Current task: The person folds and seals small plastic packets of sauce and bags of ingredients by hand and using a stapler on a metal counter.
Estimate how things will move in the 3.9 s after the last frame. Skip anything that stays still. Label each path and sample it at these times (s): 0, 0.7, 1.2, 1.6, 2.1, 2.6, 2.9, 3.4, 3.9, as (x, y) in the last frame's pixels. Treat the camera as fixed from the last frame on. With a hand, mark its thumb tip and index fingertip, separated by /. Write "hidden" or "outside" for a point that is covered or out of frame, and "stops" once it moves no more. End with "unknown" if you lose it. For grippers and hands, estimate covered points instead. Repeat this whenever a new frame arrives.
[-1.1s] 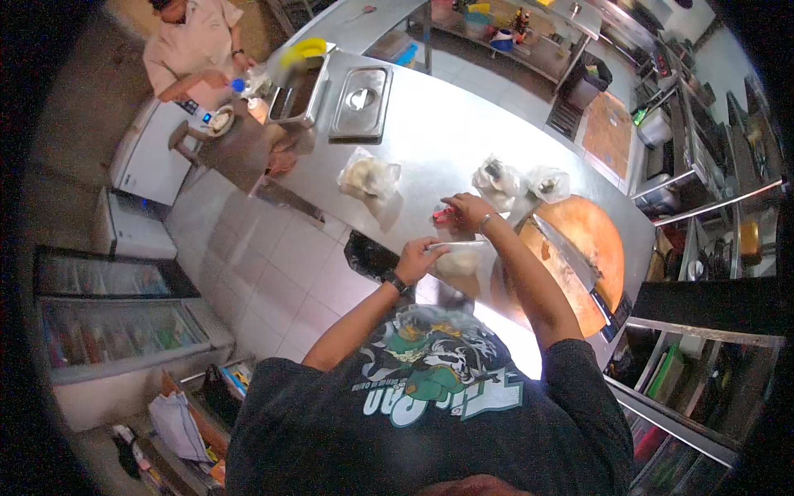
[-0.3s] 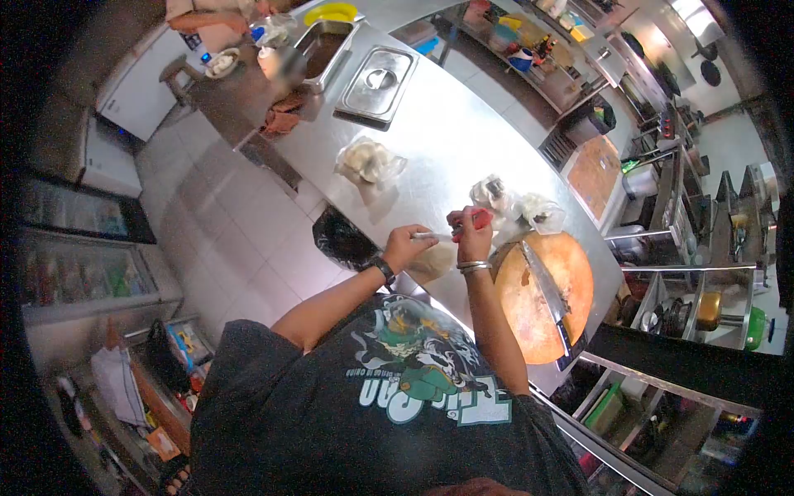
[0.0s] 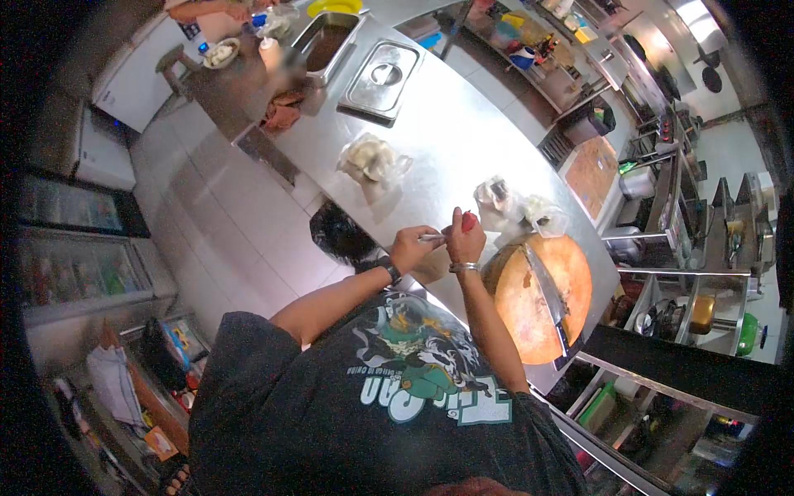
red stapler: (468, 222) (483, 214) (476, 234) (483, 244) stops
clear bag of pale ingredients: (431, 262) (433, 245) (436, 202) stops
clear bag of pale ingredients: (373, 161) (373, 161) (375, 158) (379, 161) (424, 257) (455, 273) (453, 272) (457, 259) (431, 236)
left hand: (441, 241)/(437, 236) (435, 222)/(433, 218) (393, 177)/(376, 153) (366, 156)/(366, 160) (412, 262)/(417, 249) (451, 265)/(448, 257) (458, 264)/(457, 259) (445, 237)/(443, 233) (444, 241)/(443, 206)
right hand: (455, 209)/(456, 223) (496, 199)/(483, 206) (465, 233)/(483, 235) (429, 191)/(440, 176) (447, 257)/(444, 254) (489, 265)/(493, 258) (486, 258)/(489, 243) (490, 269)/(490, 255) (436, 255)/(438, 238)

